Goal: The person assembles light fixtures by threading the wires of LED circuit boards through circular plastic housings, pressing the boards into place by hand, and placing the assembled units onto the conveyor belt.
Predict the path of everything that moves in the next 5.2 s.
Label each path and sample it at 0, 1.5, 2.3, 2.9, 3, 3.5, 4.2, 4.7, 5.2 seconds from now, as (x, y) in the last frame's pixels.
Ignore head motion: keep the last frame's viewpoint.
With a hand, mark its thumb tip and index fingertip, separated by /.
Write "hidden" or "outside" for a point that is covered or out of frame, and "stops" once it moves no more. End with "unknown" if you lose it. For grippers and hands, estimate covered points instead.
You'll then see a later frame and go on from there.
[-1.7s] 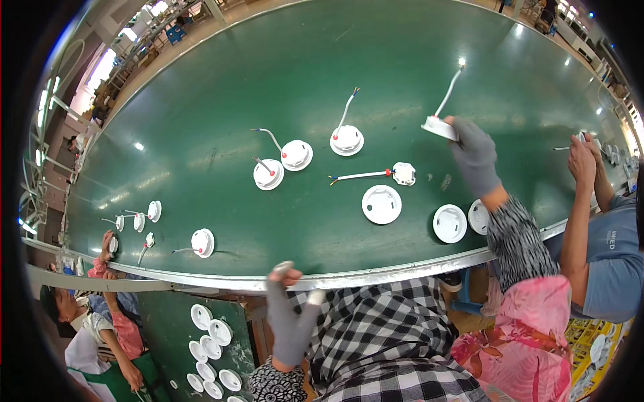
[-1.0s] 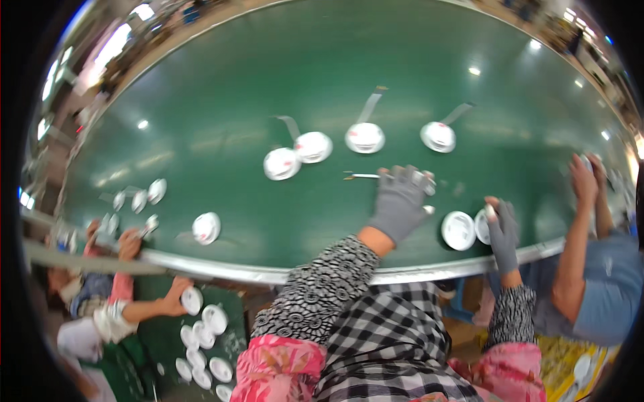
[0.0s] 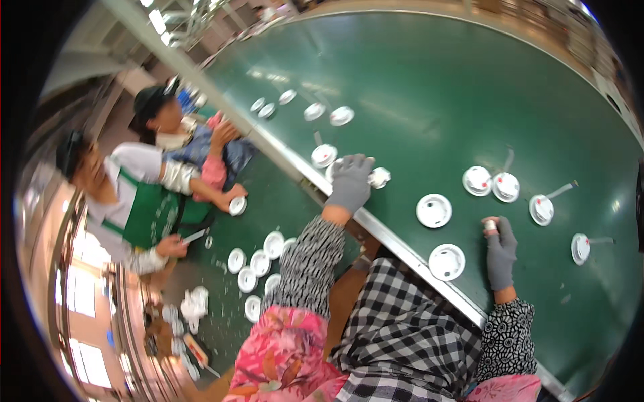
LED circuit board with wire: (379, 178) (527, 301) (515, 310) (481, 315) (499, 312) (528, 298) (529, 312) (519, 308) (539, 304)
round white plastic housing: (333, 172) (359, 183) stops
round white plastic housing: (447, 262) (447, 262) (447, 262) (447, 262) (447, 262) (457, 272) (492, 315) (482, 312) (415, 273)
left hand: (368, 176)/(373, 159) (443, 307)/(443, 297) (443, 296)/(444, 288) (463, 325)/(459, 337) (453, 321)/(451, 332) (450, 260)/(456, 250) (479, 337)/(492, 291) (470, 338)/(481, 284) (416, 302)/(407, 251)
right hand: (490, 227)/(488, 224) (534, 303)/(529, 294) (516, 309)/(505, 312) (487, 312)/(474, 320) (513, 307)/(498, 311) (537, 299)/(525, 297) (526, 315)/(528, 304) (524, 314)/(524, 297) (540, 301)/(530, 308)

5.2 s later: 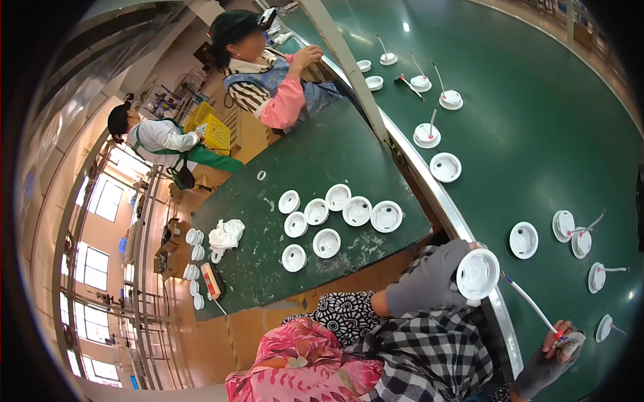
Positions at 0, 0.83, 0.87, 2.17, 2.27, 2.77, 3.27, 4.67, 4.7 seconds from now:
LED circuit board with wire: (572, 343) (532, 360) (531, 359) (487, 335) (487, 336) (476, 347) (474, 355) hidden hidden
round white plastic housing: (478, 273) (480, 294) (480, 295) (482, 325) (483, 326) (475, 334) (474, 342) (440, 391) (439, 391)
left hand: (471, 304)/(479, 248) (474, 313)/(487, 265) (473, 312)/(488, 265) (469, 336)/(499, 300) (470, 340)/(502, 303) (458, 328)/(471, 321) (462, 338)/(473, 335) (450, 357)/(430, 368) (453, 356)/(433, 369)
right hand: (574, 340)/(561, 344) (529, 360)/(527, 354) (528, 357)/(526, 353) (465, 346)/(519, 305) (459, 348)/(515, 304) (457, 357)/(513, 315) (456, 367)/(511, 324) (427, 399)/(442, 380) (426, 399)/(442, 380)

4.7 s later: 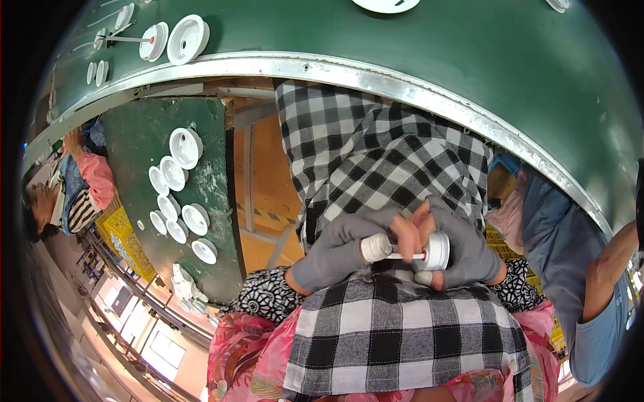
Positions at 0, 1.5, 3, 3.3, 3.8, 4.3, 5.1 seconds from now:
LED circuit board with wire: hidden (418, 234) (404, 217) (407, 234) (399, 237) stops
round white plastic housing: (436, 251) (417, 235) (408, 219) (417, 234) (410, 235) stops
left hand: (391, 235)/(387, 260) (412, 278)/(407, 184) (392, 222)/(405, 185) (399, 254)/(418, 194) (406, 278)/(409, 201) (405, 274)/(408, 195) (407, 273)/(412, 194)
right hand: (423, 283)/(422, 244) (443, 265)/(434, 240) (451, 245)/(447, 213) (422, 229)/(414, 212) (402, 227)/(395, 219) (403, 227)/(395, 226) (400, 232)/(395, 225)

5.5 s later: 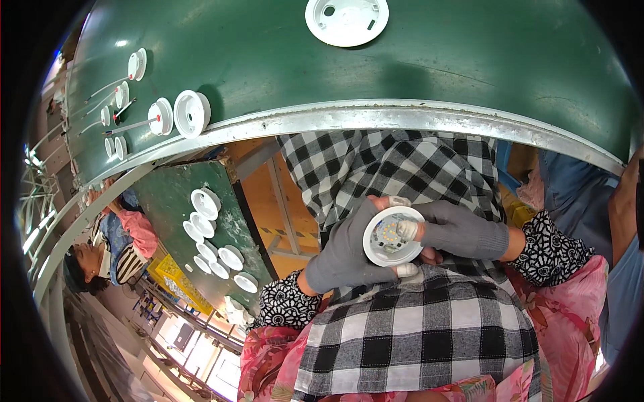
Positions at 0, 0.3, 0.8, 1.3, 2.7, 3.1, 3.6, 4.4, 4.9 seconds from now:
LED circuit board with wire: (392, 235) (394, 242) (397, 224) (500, 225) hidden hidden hidden hidden hidden
round white plastic housing: (393, 236) (396, 241) (397, 228) (503, 240) hidden hidden hidden hidden hidden
LED circuit board with wire: (115, 117) (115, 117) (115, 117) (115, 117) (115, 117) (118, 116) (134, 156) (379, 172) (403, 114)
left hand: (410, 275)/(400, 201) (410, 272)/(398, 205) (393, 260)/(385, 179) (340, 208)/(353, 198) (113, 149)/(103, 153) (138, 97)/(136, 90) (75, 213)/(80, 202) (351, 220)/(361, 193) (321, 208)/(305, 205)
right hand: (402, 230)/(399, 240) (396, 236)/(394, 232) (404, 224)/(394, 227) (503, 230)/(480, 210) (311, 16)/(304, 6) (312, 19)/(309, 20) (280, 90)/(238, 40) (381, 165)/(370, 172) (423, 70)/(405, 87)

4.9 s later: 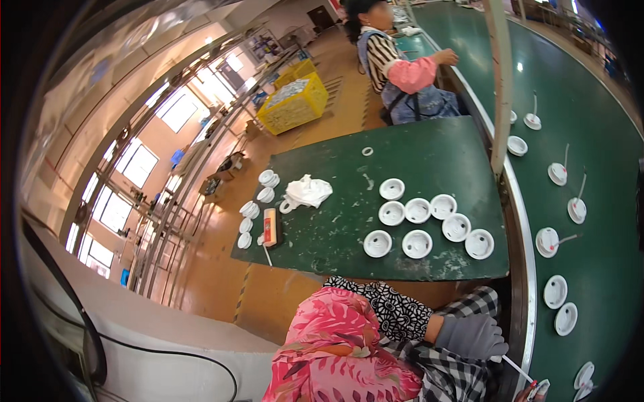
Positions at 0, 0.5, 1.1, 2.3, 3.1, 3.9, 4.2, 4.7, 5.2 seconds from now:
round white plastic housing: (565, 319) (565, 319) (565, 319) (508, 398) (518, 360) (500, 375) (495, 374) (491, 382) (487, 382)
LED circuit board with wire: (539, 390) outside hidden outside outside (526, 386) (516, 385) (501, 393) (500, 395)
left hand: (491, 356)/(495, 346) (477, 385)/(461, 386) (511, 357)/(510, 353) outside/(527, 378) (509, 366)/(539, 344) (486, 388)/(523, 361) (476, 389)/(520, 363) (479, 377)/(503, 366) (484, 376)/(488, 375)
right hand: (544, 391)/(536, 386) outside unknown

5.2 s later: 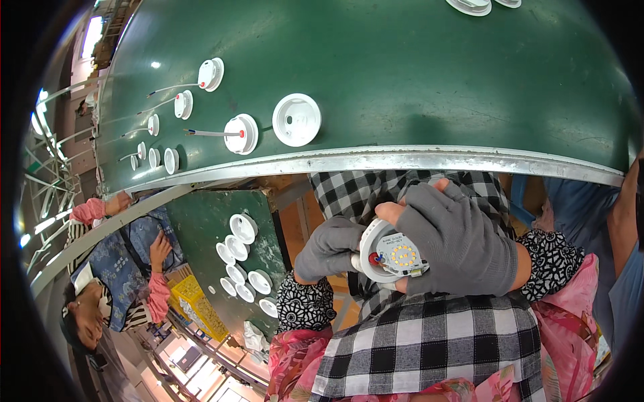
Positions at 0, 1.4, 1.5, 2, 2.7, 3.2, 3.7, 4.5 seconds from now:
round white plastic housing: (387, 249) (450, 289) (450, 292) (440, 271) (408, 278) (411, 281) (407, 280) (403, 271)
LED circuit board with wire: (401, 253) hidden hidden hidden (404, 281) (412, 282) (408, 279) (404, 274)
left hand: (366, 270)/(377, 247) (371, 273)/(385, 301) (384, 274)/(385, 306) (392, 279)/(363, 263) (412, 316)/(406, 242) (414, 320)/(414, 250) (400, 287)/(403, 245) (389, 263)/(397, 237)
right hand: (406, 282)/(382, 210) (442, 314)/(437, 283) (445, 319)/(439, 289) (432, 301)/(433, 257) (438, 274)/(408, 274) (443, 289)/(426, 284) (441, 280)/(419, 281) (410, 275)/(413, 260)

